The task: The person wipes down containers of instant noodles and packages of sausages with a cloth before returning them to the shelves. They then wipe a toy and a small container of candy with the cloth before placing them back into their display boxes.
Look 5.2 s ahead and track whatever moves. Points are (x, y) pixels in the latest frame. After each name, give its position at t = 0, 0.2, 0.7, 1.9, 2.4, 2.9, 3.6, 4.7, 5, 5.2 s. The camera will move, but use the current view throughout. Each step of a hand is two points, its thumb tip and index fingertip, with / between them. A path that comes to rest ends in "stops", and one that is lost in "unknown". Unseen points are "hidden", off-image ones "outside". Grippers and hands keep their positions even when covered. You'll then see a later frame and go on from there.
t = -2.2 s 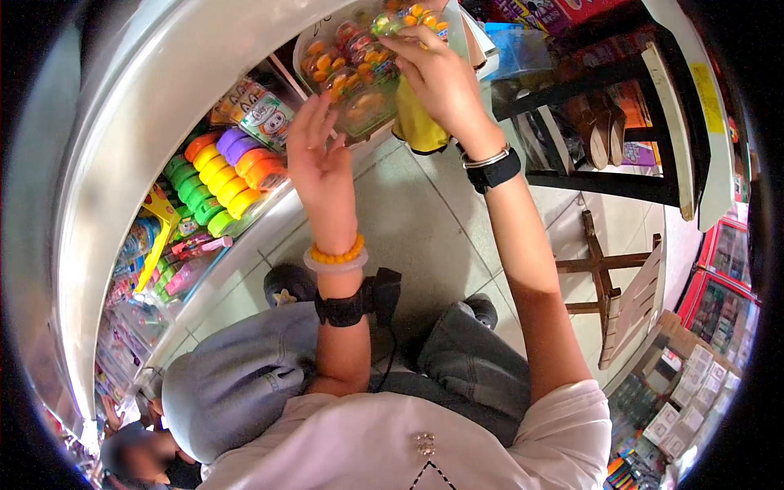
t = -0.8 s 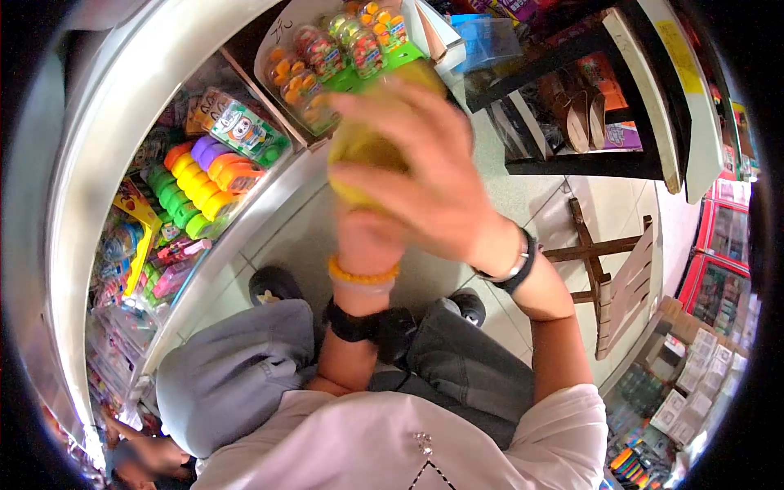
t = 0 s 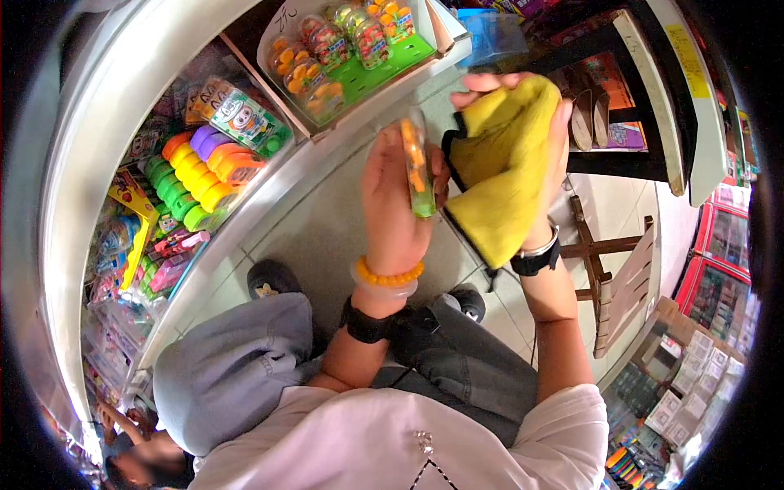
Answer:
yellow cleaning cloth: (505, 165) (418, 204) (499, 183) (401, 87) (390, 100) (406, 79) (420, 79) (421, 75) (433, 58) (467, 54)
orange candy in popsicle-shaped container: (416, 163) (419, 163) (425, 163) (363, 65) (351, 78) (357, 71) stops
red candy in popsicle-shaped container: (371, 45) (371, 45) (371, 45) (371, 45) (371, 45) (371, 45) (371, 45) (387, 44) (406, 20) (431, 19)
left hand: (410, 144)/(420, 135) (413, 163)/(432, 146) (397, 143)/(410, 143) (337, 147)/(303, 120) (336, 145)/(307, 118) (352, 151)/(328, 119) (392, 149)/(386, 116) (395, 133)/(387, 106) (396, 131)/(386, 102) (401, 126)/(390, 102)
right hand: (564, 103)/(500, 81) (381, 230)/(394, 129) (488, 132)/(474, 98) (372, 55)/(365, 39) (356, 73)/(350, 55) (381, 49)/(369, 28) (394, 39)/(384, 25) (408, 42)/(401, 28) (423, 17)/(426, 2) (465, 5)/outside

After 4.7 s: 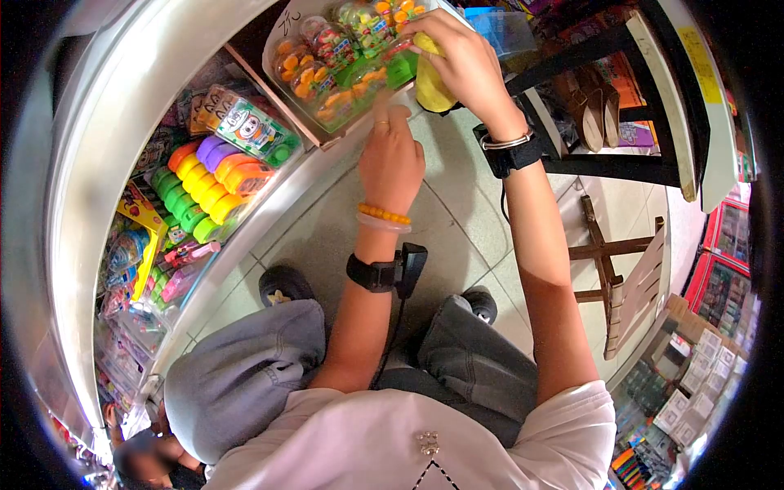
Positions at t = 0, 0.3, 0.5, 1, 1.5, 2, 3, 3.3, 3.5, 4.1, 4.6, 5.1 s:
yellow cleaning cloth: (432, 81) (445, 63) (480, 60) (502, 133) (415, 162) (520, 171) (502, 189) (509, 154) (482, 191) (480, 65) (465, 68) (445, 48)
red candy in popsicle-shaped container: (397, 49) (416, 25) (443, 24) (416, 137) (447, 146) (474, 155) (462, 156) (426, 159) (424, 155) (447, 33) (424, 42) (420, 39)
left hand: (406, 139)/(398, 113) (407, 137)/(396, 108) (412, 133)/(401, 109) (418, 136)/(426, 91) (394, 148)/(415, 113) (457, 152)/(463, 136) (449, 167)/(471, 138) (456, 161)/(404, 110) (447, 166)/(389, 103) (415, 164)/(364, 109) (416, 172)/(375, 112) (426, 170)/(397, 116)
right hand: (417, 46)/(410, 31) (433, 20)/(435, 4) (477, 7)/outside (530, 59)/(511, 35) (404, 161)/(386, 120) (581, 107)/(508, 52) (523, 106)/(496, 59) (509, 84)/(490, 57) (451, 153)/(441, 118) (461, 29)/(453, 15) (438, 37)/(419, 27) outside

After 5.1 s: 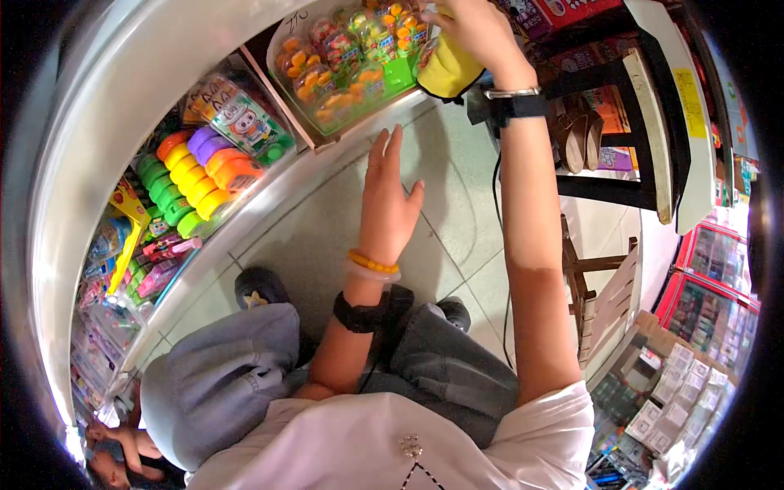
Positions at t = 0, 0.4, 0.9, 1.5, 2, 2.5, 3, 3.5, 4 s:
yellow cleaning cloth: (450, 66) (446, 68) (420, 85) (426, 77) (488, 127) (518, 210) (534, 237) (497, 197) (478, 116)
yellow-green candy in popsicle-shaped container: (381, 44) (381, 44) (381, 44) (384, 43) (436, 104) (431, 150) (444, 184) (426, 159) (429, 65)
left hand: (417, 182)/(397, 126) (414, 184)/(396, 131) (414, 182)/(398, 132) (411, 182)/(398, 134) (406, 165)/(402, 133) (427, 193)/(428, 168) (452, 182)/(454, 160) (430, 166)/(424, 128) (374, 146)/(364, 121)
right hand: (434, 11)/outside (421, 24)/(414, 14) (388, 32)/(374, 22) (396, 27)/(385, 18) (462, 72)/(447, 54) (460, 204)/(479, 178) (534, 144)/(546, 122) (466, 167)/(465, 138) (464, 66)/(459, 49)

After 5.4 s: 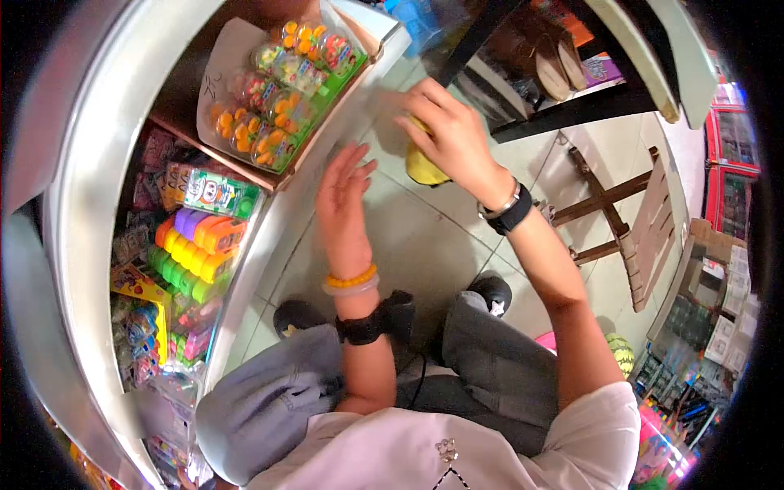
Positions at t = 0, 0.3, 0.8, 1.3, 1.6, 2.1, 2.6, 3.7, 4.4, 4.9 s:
yellow cleaning cloth: (426, 159) (432, 180) (337, 136) (360, 158) (353, 205) (339, 329) (344, 333) (331, 328) (333, 332) (332, 308)
green cartoon water game toy: (220, 194) (220, 194) (220, 194) (220, 195) (212, 196) (259, 233) (278, 235) (277, 241) (280, 247) (301, 182)
left hand: (356, 168)/(354, 146) (392, 182)/(386, 158) (268, 253)/(257, 234) (201, 207)/(177, 195) (202, 209)/(188, 201) (200, 234)/(193, 208) (178, 241)/(212, 202) (178, 261)/(194, 219) (181, 257)/(195, 213) (283, 264)/(245, 195)
right hand: (402, 120)/(388, 97) (406, 140)/(393, 123) (305, 80)/(285, 68) (347, 102)/(320, 86) (327, 155)/(307, 143) (284, 304)/(272, 255) (293, 298)/(282, 267) (307, 299)/(278, 251) (306, 310)/(275, 256) (305, 268)/(287, 210)

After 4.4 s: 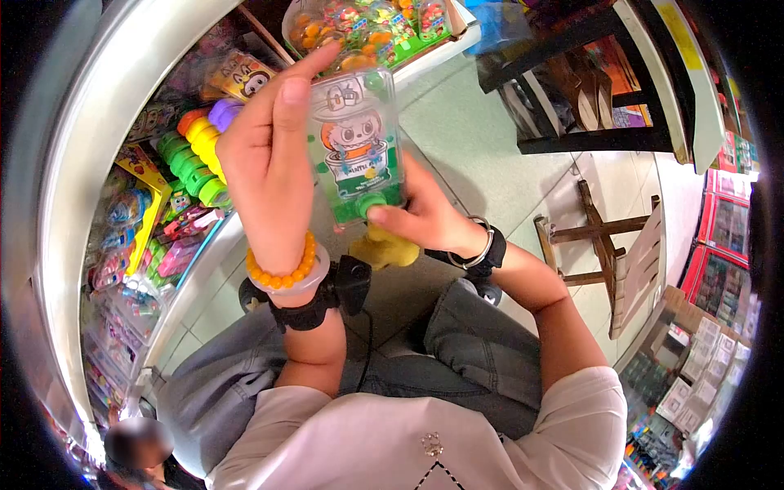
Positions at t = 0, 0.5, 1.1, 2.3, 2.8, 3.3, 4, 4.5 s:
yellow cleaning cloth: (386, 247) (399, 217) (439, 185) (523, 100) (525, 51) (521, 70) (525, 82) (523, 85)
green cartoon water game toy: (356, 145) (400, 93) (388, 87) (397, 98) (419, 100) (407, 94) (419, 106) (419, 103)
left hand: (296, 77)/(320, 55) (392, 139)/(366, 70) (404, 133)/(378, 86) (427, 145)/(389, 90) (445, 158)/(406, 94) (441, 154)/(406, 83) (441, 163)/(412, 92) (440, 159)/(413, 90)
right hand: (366, 215)/(348, 152) (391, 164)/(386, 108) (472, 101)/(451, 101) (607, 27)/(574, 15) (621, 22)/(598, 9) (613, 29)/(589, 12) (603, 29)/(579, 16) (596, 28)/(573, 15)

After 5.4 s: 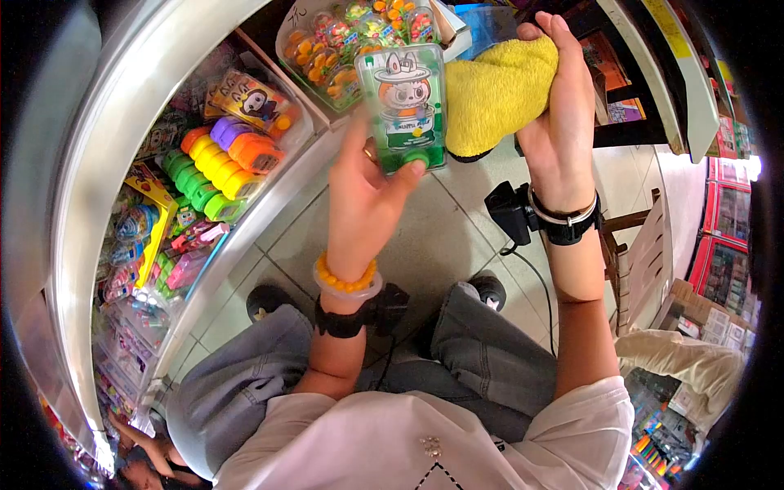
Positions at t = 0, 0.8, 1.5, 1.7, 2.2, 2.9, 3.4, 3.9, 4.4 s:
yellow cleaning cloth: (497, 97) (504, 103) (467, 113) (392, 114) (394, 117) (541, 80) (558, 85) (542, 91) (523, 118)
green cartoon water game toy: (403, 108) (416, 115) (395, 116) (403, 169) (399, 171) (432, 189) (438, 208) (448, 158) (445, 139)
left hand: (424, 164)/(391, 98) (430, 168)/(391, 97) (424, 163)/(389, 98) (423, 173)/(396, 113) (425, 172)/(406, 117) (423, 208)/(423, 162) (417, 206)/(420, 184) (421, 187)/(419, 153) (424, 187)/(417, 135)
right hand: (560, 21)/(542, 16) (563, 26)/(546, 20) (460, 94)/(463, 26) (366, 133)/(368, 84) (376, 127)/(387, 66) (534, 26)/(510, 47) (559, 24)/(534, 44) (528, 36)/(512, 57) (485, 99)/(476, 98)

